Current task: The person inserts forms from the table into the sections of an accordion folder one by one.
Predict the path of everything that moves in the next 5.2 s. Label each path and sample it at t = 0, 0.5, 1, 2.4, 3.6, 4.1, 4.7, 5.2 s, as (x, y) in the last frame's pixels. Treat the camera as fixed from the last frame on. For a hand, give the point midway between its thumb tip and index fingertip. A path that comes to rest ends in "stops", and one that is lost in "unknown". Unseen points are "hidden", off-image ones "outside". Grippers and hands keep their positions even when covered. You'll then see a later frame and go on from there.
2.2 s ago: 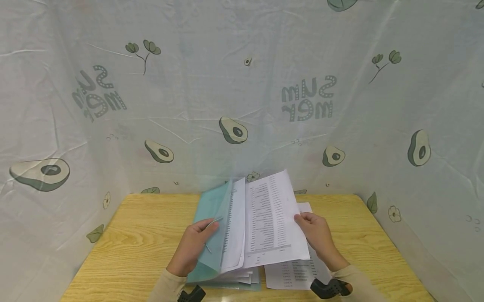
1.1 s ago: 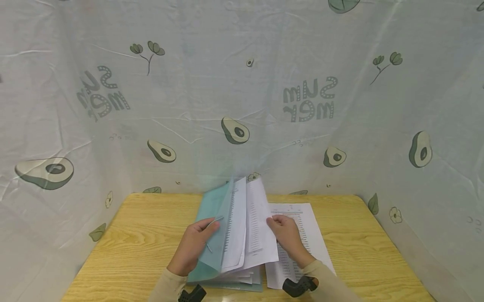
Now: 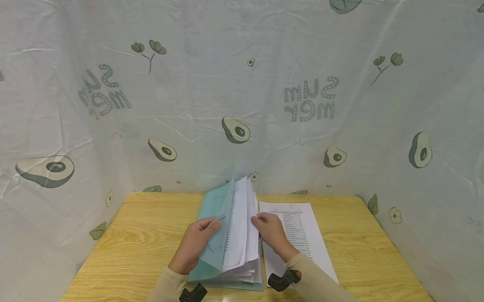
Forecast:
white printed form: (296, 242) (296, 242) (296, 242) (292, 238) (296, 236) (297, 233) (296, 234) (299, 227)
right hand: (256, 220) (253, 221) (273, 217) (323, 243) (328, 239) (324, 238) (322, 238) (326, 230)

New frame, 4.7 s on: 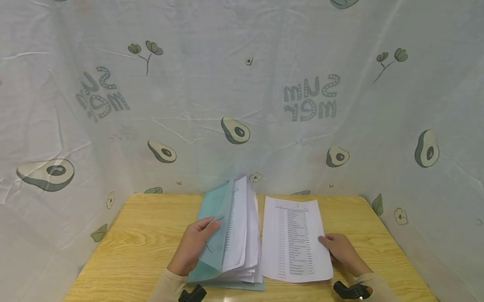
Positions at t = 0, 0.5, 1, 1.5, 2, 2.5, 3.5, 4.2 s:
white printed form: (294, 239) (298, 231) (301, 225) (301, 226) (304, 229) (299, 236) (295, 234) (288, 234)
right hand: (324, 240) (328, 232) (332, 226) (332, 227) (336, 232) (330, 241) (325, 239) (316, 236)

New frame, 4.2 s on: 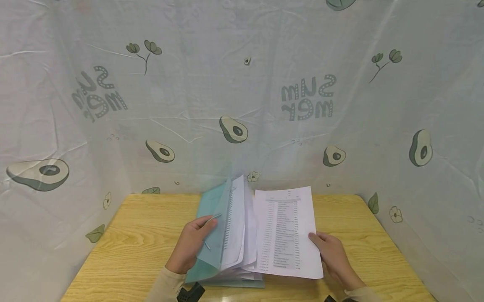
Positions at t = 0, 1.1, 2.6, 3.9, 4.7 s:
white printed form: (286, 232) (266, 226) (257, 231) hidden hidden
left hand: (223, 218) (225, 218) (225, 218) (230, 223) (248, 232)
right hand: (313, 234) (286, 223) (265, 230) (288, 234) (282, 238)

